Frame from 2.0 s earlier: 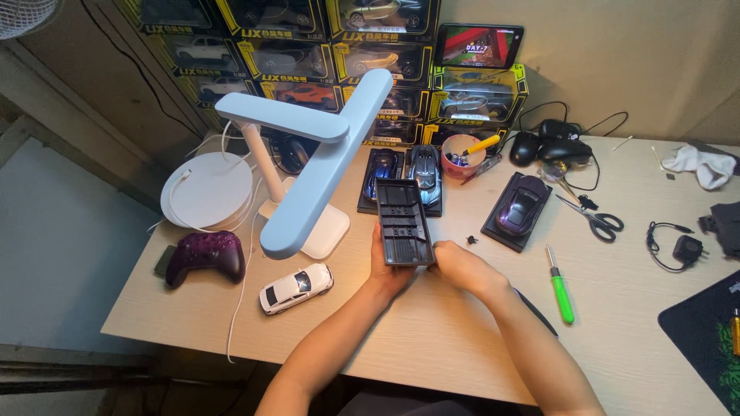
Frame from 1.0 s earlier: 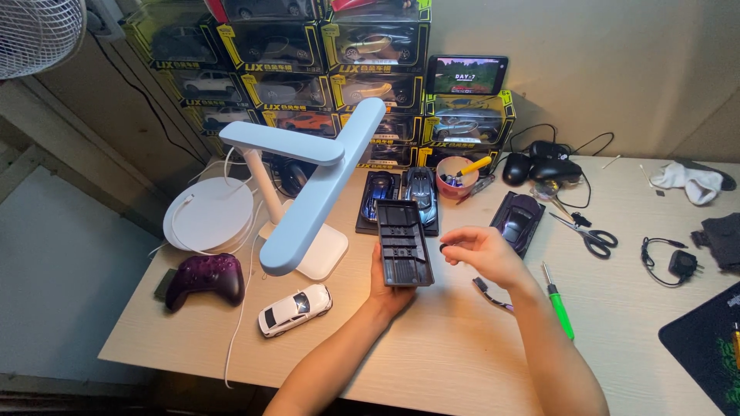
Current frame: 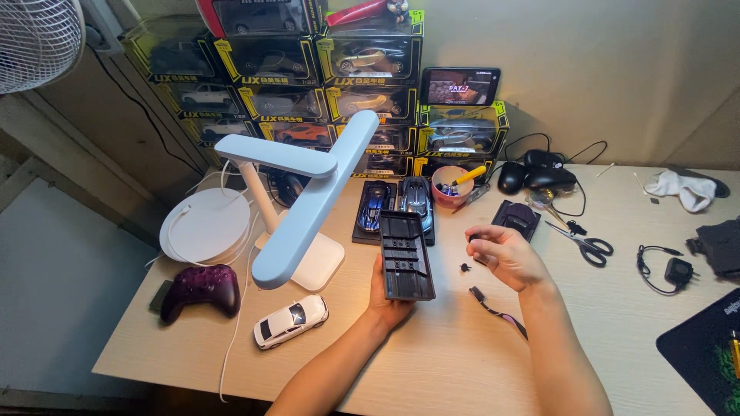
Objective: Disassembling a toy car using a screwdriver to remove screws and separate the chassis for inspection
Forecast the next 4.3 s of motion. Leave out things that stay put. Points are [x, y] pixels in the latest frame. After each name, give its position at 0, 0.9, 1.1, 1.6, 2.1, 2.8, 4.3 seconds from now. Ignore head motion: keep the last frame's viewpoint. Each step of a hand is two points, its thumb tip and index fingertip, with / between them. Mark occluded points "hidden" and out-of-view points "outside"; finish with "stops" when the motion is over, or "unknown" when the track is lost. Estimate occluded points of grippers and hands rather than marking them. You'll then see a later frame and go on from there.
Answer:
black plastic display base: [406, 257] [406, 254] [403, 253] [399, 251] stops
small black plastic fastener: [474, 238] [458, 239] [456, 244] [450, 256] [445, 266] stops
left hand: [380, 252]/[408, 252] [381, 253]/[407, 250] [379, 250]/[403, 248] [375, 246]/[399, 243] stops
right hand: [471, 245]/[468, 231] [461, 234]/[452, 232] [462, 250]/[457, 245] [443, 265]/[440, 263] [445, 238]/[442, 232] [448, 259]/[446, 261] [445, 266]/[444, 266]

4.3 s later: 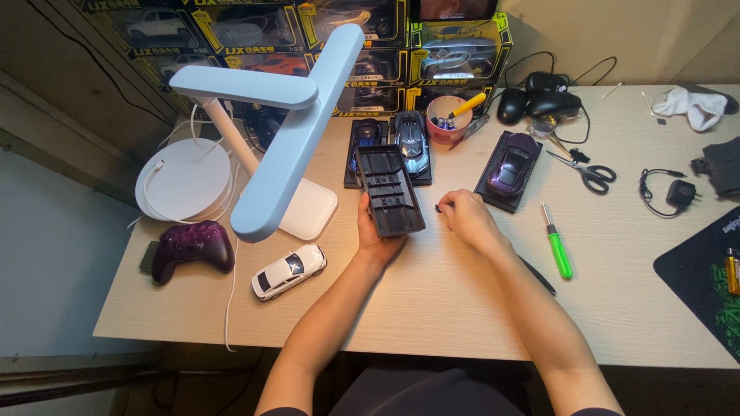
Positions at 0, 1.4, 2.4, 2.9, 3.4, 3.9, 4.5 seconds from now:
black plastic display base: [391, 191] [392, 191] [393, 191] [393, 190] [394, 190] [394, 190] [415, 201]
small black plastic fastener: [439, 208] hidden [449, 197] [449, 192] [450, 186] [450, 179] hidden
left hand: [365, 190]/[389, 187] [368, 190]/[392, 187] [367, 189]/[394, 186] [368, 189]/[393, 185] [368, 188]/[393, 185] [366, 188]/[397, 184] [385, 196]/[419, 195]
right hand: [441, 206]/[439, 207] [435, 218]/[435, 218] [450, 195]/[444, 189] [452, 189]/[447, 189] [441, 192]/[439, 185] [445, 192]/[444, 194] [436, 199]/[441, 186]

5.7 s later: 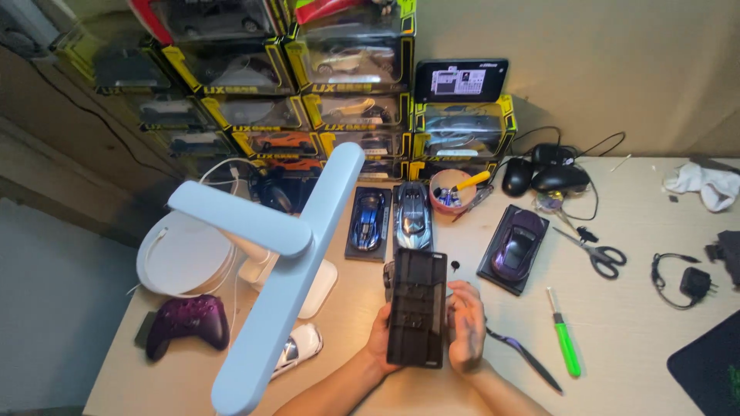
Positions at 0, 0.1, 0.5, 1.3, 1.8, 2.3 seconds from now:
black plastic display base: [417, 307] [417, 316] [417, 295] [420, 275] [488, 257] [416, 290]
black toy car: [392, 289] [391, 294] [387, 278] [394, 282] [398, 278] [331, 254]
left hand: [394, 304]/[432, 300] [391, 314]/[433, 310] [391, 298]/[427, 287] [411, 284]/[415, 275] [362, 266]/[416, 265] [315, 254]/[345, 242]
right hand: [463, 316]/[454, 294] [464, 324]/[457, 302] [452, 293]/[450, 264] [413, 322]/[443, 251] [522, 256]/[467, 237] [418, 308]/[423, 275]

